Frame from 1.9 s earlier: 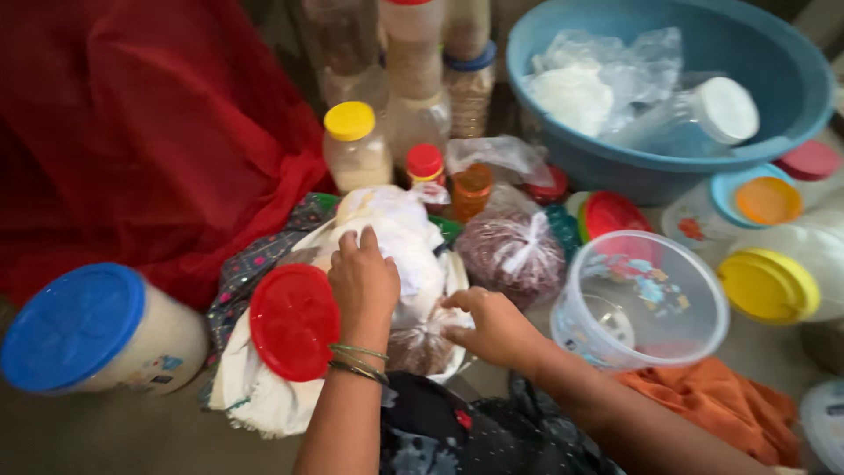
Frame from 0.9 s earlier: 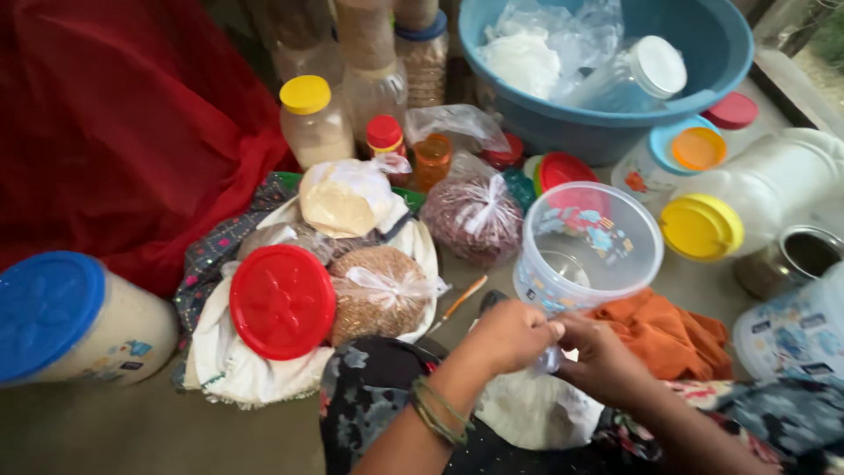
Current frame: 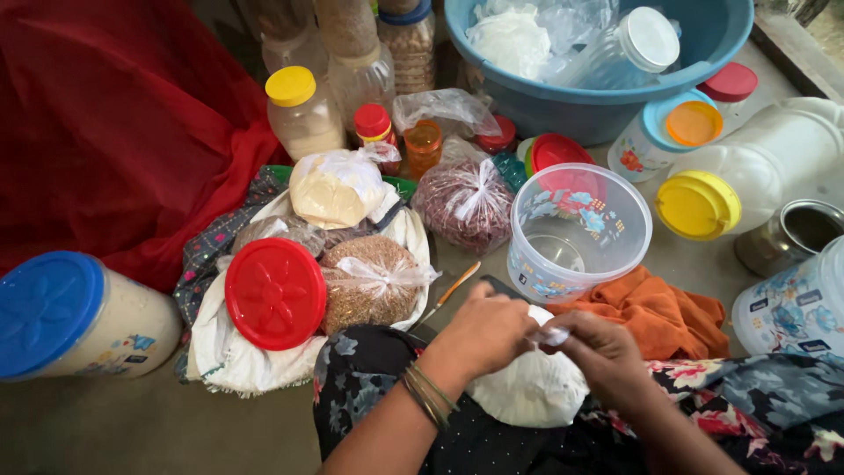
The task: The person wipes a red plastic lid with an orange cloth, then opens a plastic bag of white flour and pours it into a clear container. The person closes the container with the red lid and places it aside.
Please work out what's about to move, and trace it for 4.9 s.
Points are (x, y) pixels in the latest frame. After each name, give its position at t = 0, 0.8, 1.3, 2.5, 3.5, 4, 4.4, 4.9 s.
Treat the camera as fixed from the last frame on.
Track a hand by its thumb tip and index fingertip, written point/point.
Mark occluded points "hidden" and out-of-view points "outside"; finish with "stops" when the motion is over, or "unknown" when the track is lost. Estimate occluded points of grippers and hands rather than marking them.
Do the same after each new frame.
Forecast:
plastic bag of white flour: (530, 380) (549, 400) (532, 371) (523, 365) (520, 370) stops
left hand: (536, 344)/(527, 336) (556, 329)/(537, 346) (530, 339)/(513, 358) (519, 347)/(513, 342) (513, 359)/(502, 356) (510, 358)/(505, 353) (514, 348)/(505, 343) (523, 362)/(515, 367)
right hand: (554, 339)/(543, 337) (561, 378)/(546, 340) (537, 365)/(536, 349) (523, 355)/(517, 355) (519, 356)/(518, 360) (520, 355)/(523, 360) (520, 356)/(517, 360) (530, 362)/(526, 360)

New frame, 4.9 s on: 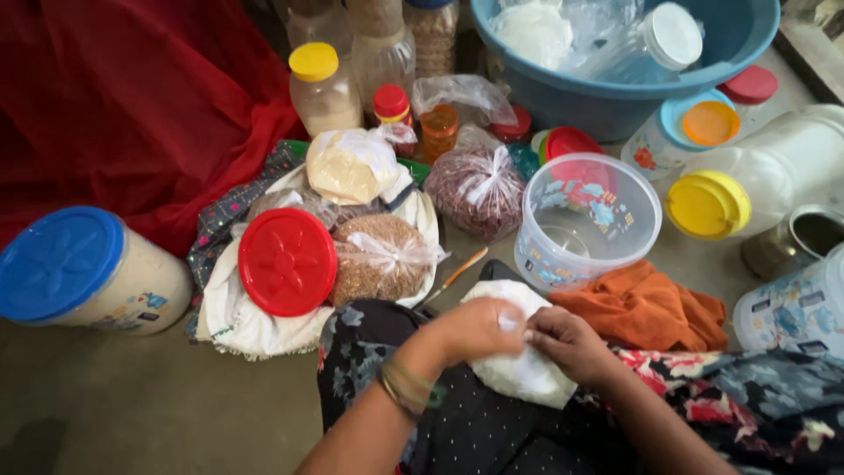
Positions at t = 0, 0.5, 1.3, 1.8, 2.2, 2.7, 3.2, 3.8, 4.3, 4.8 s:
plastic bag of white flour: (520, 351) (523, 349) (528, 351) (536, 351) (552, 351) (545, 355) (549, 359) (541, 367) (538, 361) (538, 359)
printed paper slip: hidden hidden hidden (543, 342) (543, 342) hidden hidden (530, 327) (537, 301) (541, 295)
left hand: (524, 339)/(515, 344) (508, 327)/(505, 308) (512, 304)/(515, 289) (493, 289)/(507, 261) (501, 333)/(532, 264) (500, 325)/(529, 260) (517, 329)/(552, 282) (522, 321)/(556, 285) (517, 305)/(535, 253) (514, 293)/(527, 243)
right hand: (529, 341)/(526, 339) (530, 336)/(534, 337) (547, 342)/(540, 322) (678, 399)/(641, 379) (602, 370)/(595, 351) (529, 318)/(525, 313) (553, 319)/(545, 317) (562, 327)/(552, 307) (578, 313)/(564, 280) (593, 319)/(592, 310)

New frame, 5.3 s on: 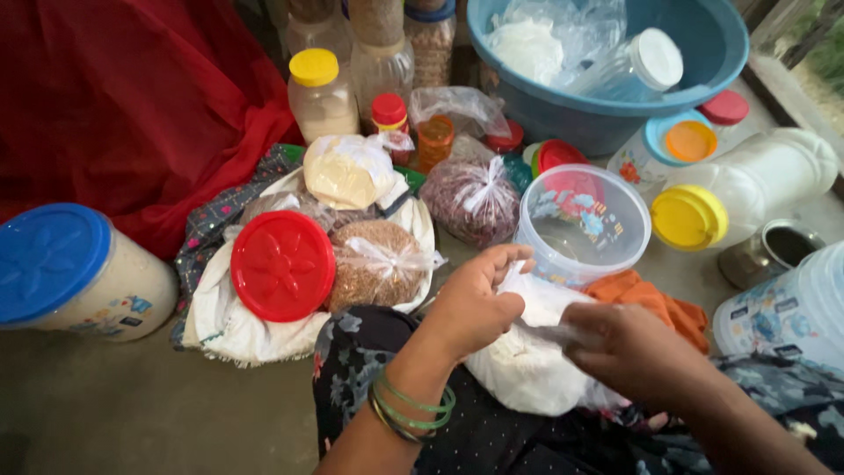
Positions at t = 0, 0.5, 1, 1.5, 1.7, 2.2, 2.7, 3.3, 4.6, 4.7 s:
plastic bag of white flour: (535, 367) (542, 374) (531, 363) (530, 366) (528, 367) (533, 367) (539, 353) (533, 356) (518, 349) (515, 343)
printed paper slip: (549, 314) (555, 313) (565, 298) (572, 322) (573, 323) (604, 291) hidden hidden hidden hidden
left hand: (517, 301)/(530, 253) (518, 314)/(534, 257) (519, 282)/(523, 259) (514, 277)/(513, 252) (512, 275)/(512, 248) (515, 285)/(519, 245) (519, 294)/(526, 256) (507, 296)/(516, 256) (570, 403)/(560, 390) (574, 412)/(556, 401)
right hand: (580, 336)/(588, 325) (590, 334)/(578, 321) (603, 319)/(600, 286) (604, 340)/(598, 326) (602, 336)/(594, 324) (675, 302)/(664, 292) unknown

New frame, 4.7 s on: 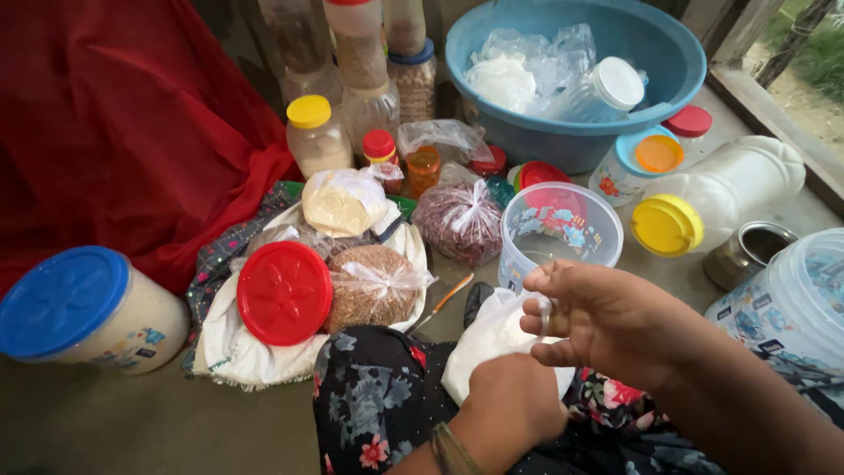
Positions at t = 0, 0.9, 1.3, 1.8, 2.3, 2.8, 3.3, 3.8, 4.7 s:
plastic bag of white flour: (493, 343) (486, 218) (504, 186) (498, 189) (497, 182) (497, 187) (503, 198) (507, 199) (526, 203)
left hand: (555, 407)/(540, 398) (484, 274)/(546, 272) (459, 179)/(497, 159) (457, 179)/(490, 164) (464, 176)/(496, 164) (472, 170)/(503, 161) (475, 174)/(504, 167) (478, 173)/(504, 167) (493, 167)/(518, 162)
right hand: (548, 278)/(534, 285) (593, 54)/(558, 66) (663, 157)/(640, 141) (585, 200)/(584, 196) (589, 206)/(584, 196) (576, 224)/(570, 218) (583, 230)/(576, 232) (593, 230)/(601, 204) (604, 243)/(595, 225)

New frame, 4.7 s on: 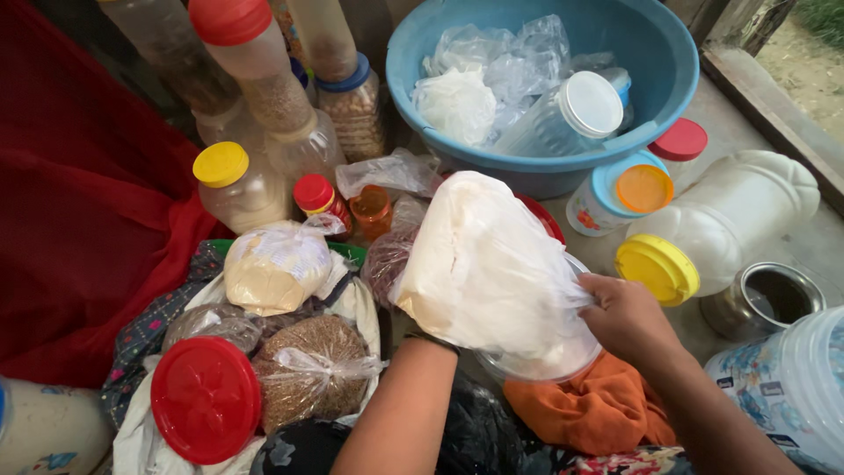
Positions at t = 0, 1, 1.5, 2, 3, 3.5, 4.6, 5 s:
plastic bag of white flour: (485, 269) (490, 262) (491, 259) (497, 254) (497, 261) (509, 269) (496, 273) (501, 278)
left hand: (440, 232)/(471, 222) (463, 211)/(491, 204) (458, 202)/(486, 196) (474, 179)/(501, 174) (486, 183)/(503, 181) (480, 188)/(501, 189) (460, 207)/(465, 182) (425, 210)/(442, 196)
right hand: (582, 313)/(571, 286) (576, 322)/(576, 301) (579, 320)/(577, 297) (578, 324)/(577, 287) (580, 327)/(577, 279) (573, 332)/(568, 283) (597, 322)/(572, 292) (624, 344)/(593, 331)

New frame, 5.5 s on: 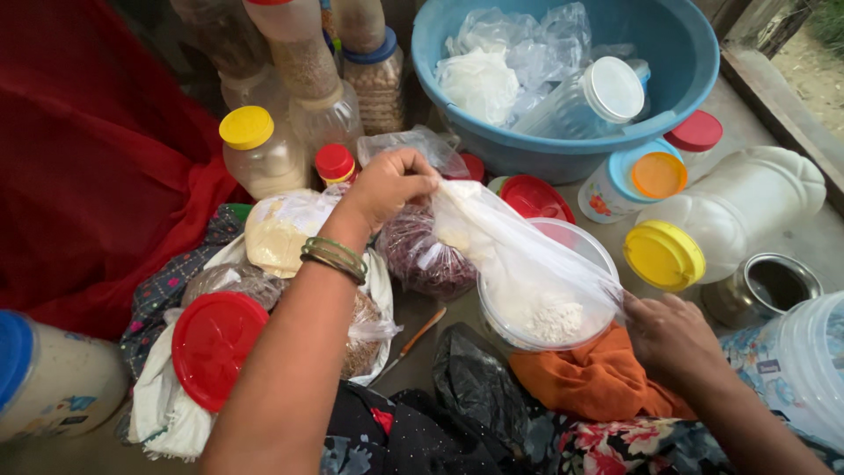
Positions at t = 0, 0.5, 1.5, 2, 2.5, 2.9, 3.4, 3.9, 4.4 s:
plastic bag of white flour: (517, 245) (527, 252) (534, 249) (528, 236) (522, 240) (530, 244) (528, 222) (560, 234) (561, 235)
left hand: (434, 180)/(430, 178) (470, 206)/(459, 192) (466, 179)/(465, 183) (458, 178)/(452, 144) (462, 166)/(461, 167) (453, 230)/(438, 170) (462, 198)/(460, 198) (583, 210)/(569, 191) (541, 287)/(516, 262)
right hand: (631, 318)/(623, 292) (625, 325)/(613, 279) (628, 320)/(632, 266) (628, 316)/(633, 273) (629, 322)/(629, 279) (625, 306)/(648, 281) (615, 292)/(630, 291) (546, 264)/(551, 250) (581, 260)/(580, 255)

